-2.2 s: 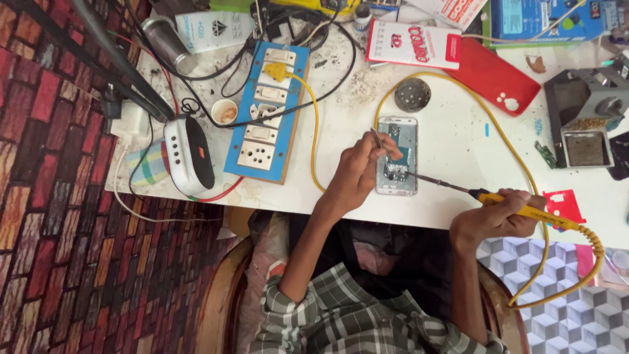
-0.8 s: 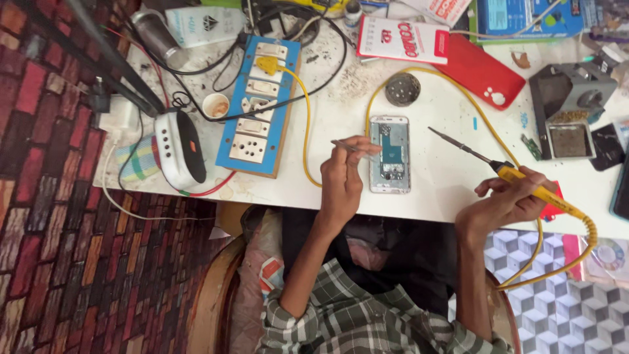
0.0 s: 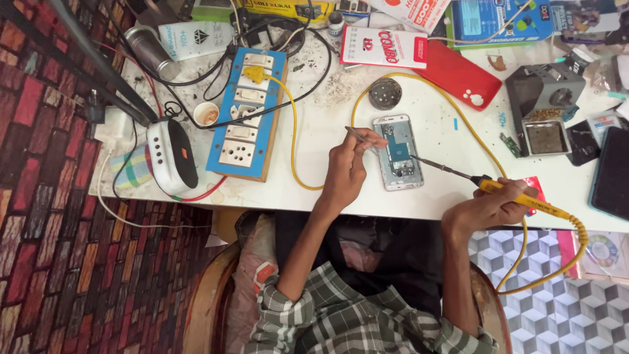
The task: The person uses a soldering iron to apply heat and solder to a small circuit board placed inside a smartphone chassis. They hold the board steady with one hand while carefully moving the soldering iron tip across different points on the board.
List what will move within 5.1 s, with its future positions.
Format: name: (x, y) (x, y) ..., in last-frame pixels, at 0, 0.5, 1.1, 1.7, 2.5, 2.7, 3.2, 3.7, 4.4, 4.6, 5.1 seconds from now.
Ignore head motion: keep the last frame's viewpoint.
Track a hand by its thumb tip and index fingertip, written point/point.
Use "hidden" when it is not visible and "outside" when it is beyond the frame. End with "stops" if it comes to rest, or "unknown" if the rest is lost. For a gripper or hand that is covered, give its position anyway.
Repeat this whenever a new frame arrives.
yellow soldering iron: (489, 185) (483, 191) (483, 172) (485, 188) (485, 203) (483, 203) (481, 206) (470, 210) (464, 210) stops
metal tweezers: (361, 138) (367, 141) (359, 137) (373, 134) (364, 135) (377, 144) (377, 142) (377, 147) stops
left hand: (360, 144)/(373, 135) (364, 147)/(375, 130) (358, 144)/(370, 131) (368, 147)/(376, 119) (366, 142)/(377, 131) (370, 154)/(388, 138) (371, 148)/(385, 136) (368, 162)/(387, 144) (376, 160)/(390, 144) (377, 162)/(392, 149) (376, 154)/(388, 144)
right hand: (534, 181)/(510, 184) (526, 179)/(498, 186) (518, 162)/(493, 168) (529, 175)/(504, 179) (530, 197)/(503, 200) (526, 196)/(498, 199) (524, 203)/(502, 206) (504, 209)/(486, 211) (496, 208)/(481, 210) stops

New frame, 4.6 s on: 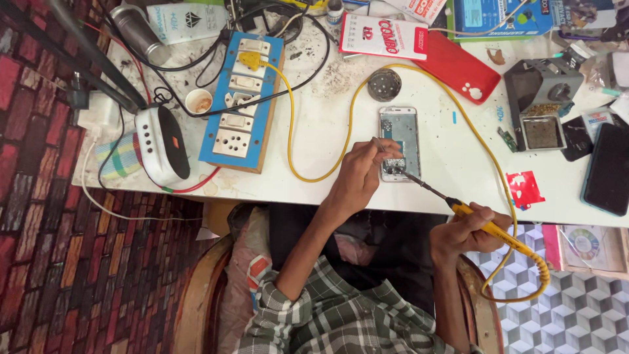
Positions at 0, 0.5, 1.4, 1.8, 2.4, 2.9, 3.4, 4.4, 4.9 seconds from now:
yellow soldering iron: (463, 209) (464, 212) (471, 213) (537, 166) (494, 173) (489, 172) (488, 172) stops
metal tweezers: (379, 149) (376, 146) (382, 134) (385, 131) (380, 135) (379, 139) (379, 141) (375, 146) (371, 146)
left hand: (377, 158)/(392, 145) (376, 150)/(389, 140) (380, 149)/(393, 146) (381, 147)/(392, 150) (375, 150)/(392, 148) (374, 150)/(389, 148) (369, 156)/(386, 150) (362, 162)/(381, 156) (363, 157)/(376, 156)
right hand: (493, 209)/(478, 211) (495, 212)/(482, 211) (504, 213)/(487, 213) (566, 168)/(544, 169) (522, 162)/(500, 173) (517, 160)/(495, 168) (512, 163)/(491, 171) stops

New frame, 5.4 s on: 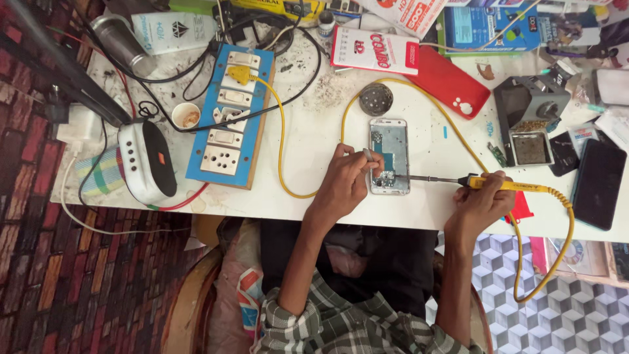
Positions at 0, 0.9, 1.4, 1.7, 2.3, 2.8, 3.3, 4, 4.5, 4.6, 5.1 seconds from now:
right hand: (505, 172)/(483, 181) (502, 167)/(480, 175) (503, 170)/(481, 178) (503, 169)/(483, 177) (506, 165)/(482, 172) (512, 162)/(488, 173) (515, 161)/(497, 172) (516, 161)/(493, 173) (518, 164)/(495, 178) (517, 164)/(496, 175) (500, 180)/(480, 188)

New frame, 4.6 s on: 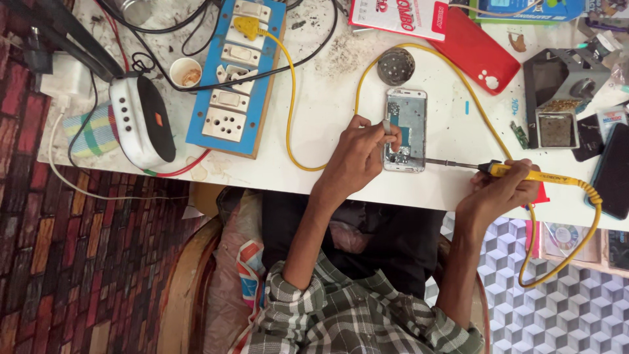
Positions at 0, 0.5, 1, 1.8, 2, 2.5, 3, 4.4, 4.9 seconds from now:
yellow soldering iron: (501, 171) (487, 176) (478, 184) (465, 201) (473, 201) (471, 195) (473, 194) (474, 189) (479, 196)
right hand: (543, 152)/(516, 163) (521, 169)/(496, 175) (507, 178)/(491, 181) (500, 202)/(492, 197) (511, 203)/(500, 197) (509, 191)/(492, 189) (512, 190)/(492, 187) (512, 183)/(492, 184) (516, 189)/(496, 189)

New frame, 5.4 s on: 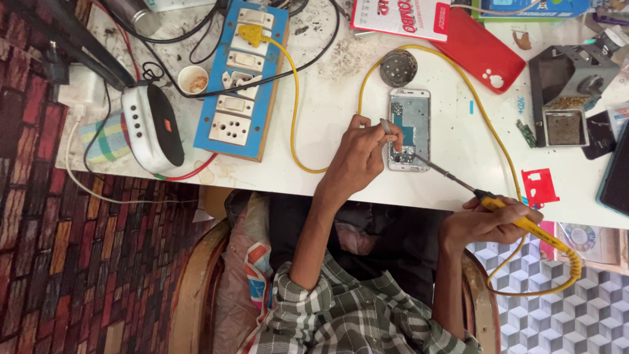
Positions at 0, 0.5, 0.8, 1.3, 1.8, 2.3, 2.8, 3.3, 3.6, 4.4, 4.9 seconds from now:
yellow soldering iron: (493, 205) (506, 171) (492, 165) (490, 164) (493, 167) (496, 167) (495, 168) (493, 166) (495, 164) (495, 165) (500, 162)
metal tweezers: (386, 129) (371, 127) (371, 127) (375, 131) stops
left hand: (373, 142)/(383, 140) (363, 143)/(374, 140) (364, 141)/(373, 143) (363, 144)/(376, 143) (363, 145)/(378, 145) (364, 147)/(375, 147) (364, 147)/(372, 150) (364, 145)/(372, 148) (364, 147)/(373, 148) (364, 145)/(373, 146) (367, 144)/(379, 143)
right hand: (536, 204)/(514, 198) (536, 157)/(512, 174) (517, 152)/(497, 164) (516, 152)/(500, 163) (520, 156)/(500, 167) (527, 151)/(505, 162) (527, 150)/(506, 164) (524, 150)/(504, 165) (523, 152)/(501, 164) (524, 155)/(503, 164) (528, 149)/(502, 164)

